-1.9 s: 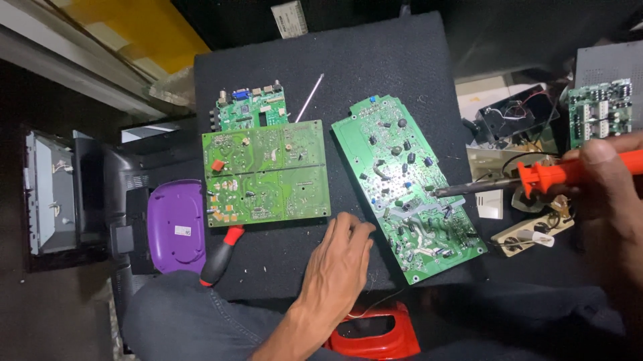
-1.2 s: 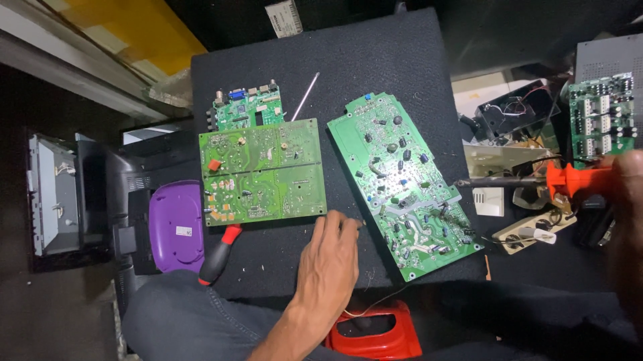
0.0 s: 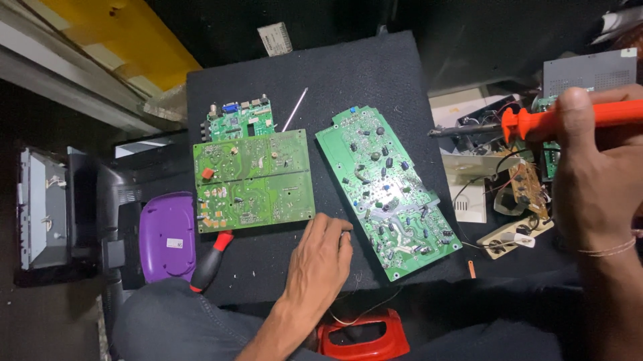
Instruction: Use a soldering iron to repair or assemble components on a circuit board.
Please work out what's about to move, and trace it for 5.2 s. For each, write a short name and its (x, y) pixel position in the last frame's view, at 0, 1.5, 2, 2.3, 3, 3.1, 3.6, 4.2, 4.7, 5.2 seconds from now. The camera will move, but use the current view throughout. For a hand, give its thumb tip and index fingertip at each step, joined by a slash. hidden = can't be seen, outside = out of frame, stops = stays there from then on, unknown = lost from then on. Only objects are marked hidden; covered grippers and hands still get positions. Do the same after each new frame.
orange-handled soldering iron: (541, 123) (530, 134) (584, 171) (579, 174) (564, 185) (563, 187) (552, 185) (514, 168) (508, 163) (492, 155)
left hand: (345, 236)/(348, 230) (359, 241)/(359, 237) (358, 241)/(364, 232) (351, 236)/(361, 226) (358, 236)/(355, 233) (360, 236)/(357, 233) (358, 233)/(355, 232) (354, 234)/(351, 230) (348, 238)/(346, 240) (330, 236)/(330, 238)
right hand: (571, 93)/(572, 105) (562, 114)/(570, 114) (634, 155)/(599, 178) unknown

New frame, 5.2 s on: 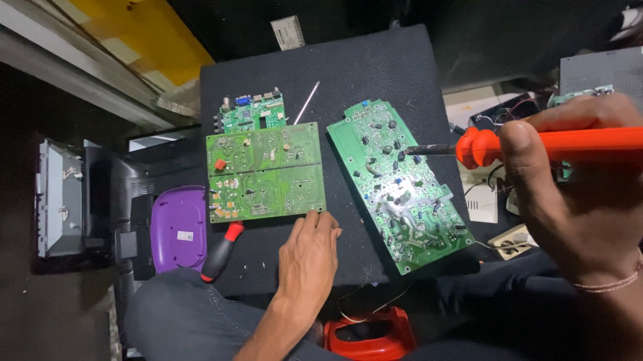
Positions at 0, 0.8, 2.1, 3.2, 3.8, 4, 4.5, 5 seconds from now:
orange-handled soldering iron: (496, 147) (439, 75) (412, 55) (404, 60) (399, 65) (396, 67) (404, 57) (405, 54)
thin solder wire: (355, 322) (341, 323) stops
left hand: (334, 230)/(334, 233) (346, 239)/(348, 231) (354, 237)/(363, 243) (360, 240)/(360, 245) (359, 239)/(359, 247) (357, 239)/(360, 245) (351, 234)/(360, 241) (358, 240)/(359, 246)
right hand: (509, 126)/(539, 126) (417, 56)/(437, 74) (388, 41)/(415, 52) (379, 56)/(409, 66) (373, 62)/(402, 72) (371, 63)/(399, 71) (382, 44)/(406, 62) (384, 42)/(411, 64)

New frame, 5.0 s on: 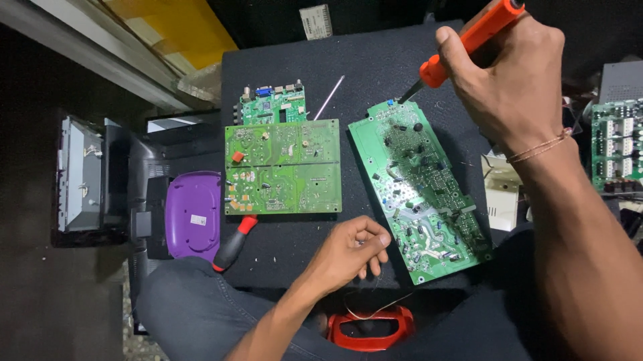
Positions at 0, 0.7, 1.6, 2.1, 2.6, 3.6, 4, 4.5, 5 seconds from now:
orange-handled soldering iron: (465, 42) (537, 58) outside outside (600, 141) (519, 142) (520, 142) (515, 145) (489, 138)
left hand: (389, 237)/(388, 243) (385, 235)/(387, 243) (385, 234)/(386, 244) (385, 230)/(386, 238) (380, 231)/(382, 236) stops
right hand: (442, 27)/(470, 54) (543, 13)/(556, 40) outside outside outside (493, 129)/(511, 131) (494, 126)/(514, 136) (488, 134)/(509, 135) (464, 127)/(483, 130)

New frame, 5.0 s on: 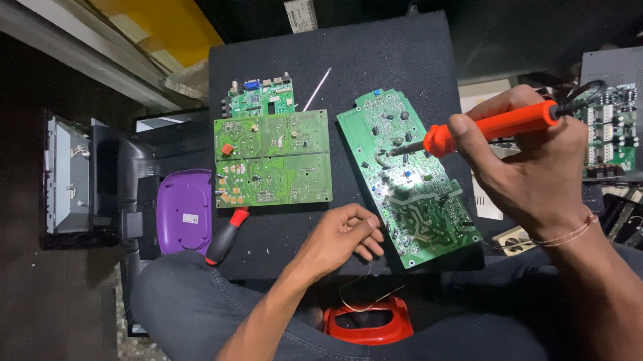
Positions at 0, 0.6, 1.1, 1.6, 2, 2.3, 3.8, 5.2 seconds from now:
orange-handled soldering iron: (480, 130) (491, 120) (496, 98) (471, 94) (457, 81) (465, 76) (539, 129) (529, 128)
thin solder wire: (356, 310) (356, 311) (356, 312) (353, 313) (349, 311) (351, 313) (372, 311) (374, 311)
right hand: (456, 120)/(474, 123) (466, 110)/(485, 110) (471, 80)/(491, 91) (448, 76)/(468, 86) (432, 61)/(452, 74) (439, 59)/(460, 68) (522, 110)/(528, 128) (499, 120)/(515, 135)

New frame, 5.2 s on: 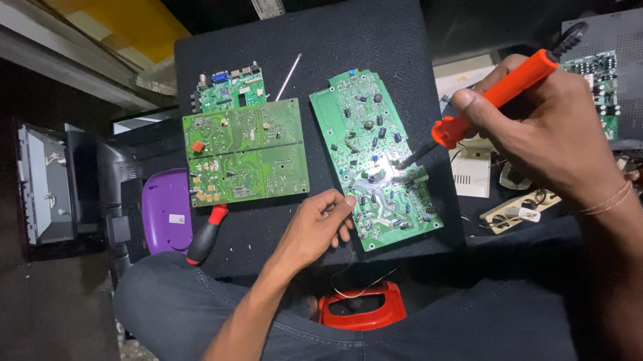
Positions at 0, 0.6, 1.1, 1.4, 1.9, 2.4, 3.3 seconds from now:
orange-handled soldering iron: (487, 101) (499, 87) (492, 84) (481, 85) (465, 88) stops
right hand: (457, 95)/(474, 110) (473, 75)/(488, 93) (467, 69)/(483, 83) (455, 70)/(475, 93) (439, 77)/(459, 91) stops

